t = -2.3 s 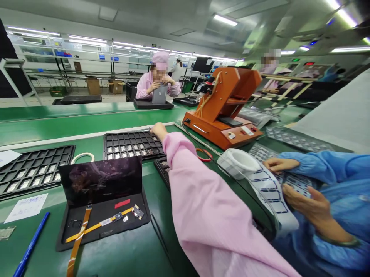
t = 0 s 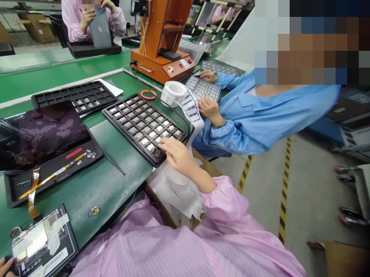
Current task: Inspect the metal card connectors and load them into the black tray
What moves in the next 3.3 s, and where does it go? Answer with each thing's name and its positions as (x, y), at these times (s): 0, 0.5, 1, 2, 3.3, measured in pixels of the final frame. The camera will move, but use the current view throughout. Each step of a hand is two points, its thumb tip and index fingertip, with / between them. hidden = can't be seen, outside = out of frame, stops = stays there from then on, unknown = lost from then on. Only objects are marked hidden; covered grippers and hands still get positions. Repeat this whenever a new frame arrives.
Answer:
right hand: (170, 150)/(160, 144) (161, 160)/(154, 154) (153, 159)/(156, 144) (67, 238)/(45, 212) unknown

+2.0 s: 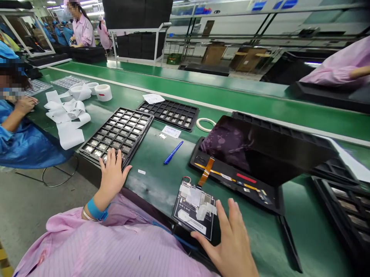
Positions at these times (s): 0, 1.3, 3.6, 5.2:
left hand: (129, 164)/(121, 151) (146, 140)/(147, 131) unknown
right hand: (195, 225)/(219, 202) outside/(121, 210) outside unknown

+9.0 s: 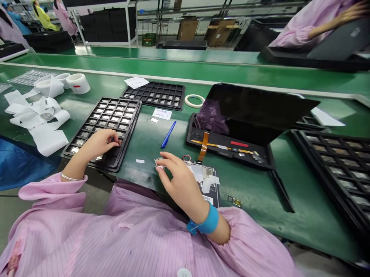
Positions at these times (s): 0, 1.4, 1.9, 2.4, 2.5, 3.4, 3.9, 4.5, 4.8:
blue marker pen: (168, 135) (268, 207) outside outside outside outside outside outside outside
black tray of metal connectors: (342, 177) (342, 177) (338, 190) (316, 183) (316, 183) outside outside outside outside
right hand: (161, 167)/(156, 165) (291, 236)/(283, 207) outside outside outside outside outside unknown

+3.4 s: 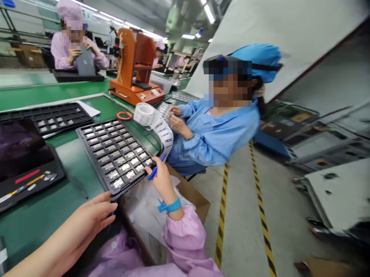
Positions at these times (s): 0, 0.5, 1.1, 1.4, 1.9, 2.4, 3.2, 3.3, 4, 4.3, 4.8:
blue marker pen: (157, 167) (159, 164) (142, 209) (143, 211) (142, 217) (142, 213) (142, 211) (141, 215) (138, 217) (139, 221) (184, 181)
left hand: (116, 203)/(114, 193) (117, 195)/(115, 181) (118, 228)/(124, 234) (118, 231)/(115, 241) (118, 248)/(114, 262) (119, 238)/(116, 252) (115, 224)/(120, 215) (114, 226)/(117, 229) (115, 236)/(115, 251) (118, 245)/(118, 261) (106, 215)/(83, 243)
right hand: (149, 168)/(151, 160) (151, 161)/(155, 157) (136, 204)/(127, 217) (128, 212)/(129, 221) (126, 222)/(129, 232) (126, 214)/(126, 225) (136, 204)/(130, 226) (132, 207)/(126, 225) (125, 214)/(122, 228) (122, 223)/(123, 237) (181, 171)/(174, 171)

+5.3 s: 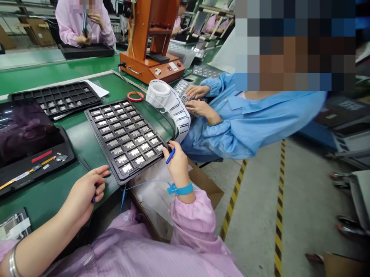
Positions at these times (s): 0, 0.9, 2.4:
blue marker pen: (171, 155) (169, 156) (186, 142)
left hand: (106, 180)/(110, 168) (114, 179)/(114, 171) (112, 187)/(111, 164)
right hand: (165, 147)/(169, 142) (166, 149)/(168, 144) (184, 133)/(171, 129)

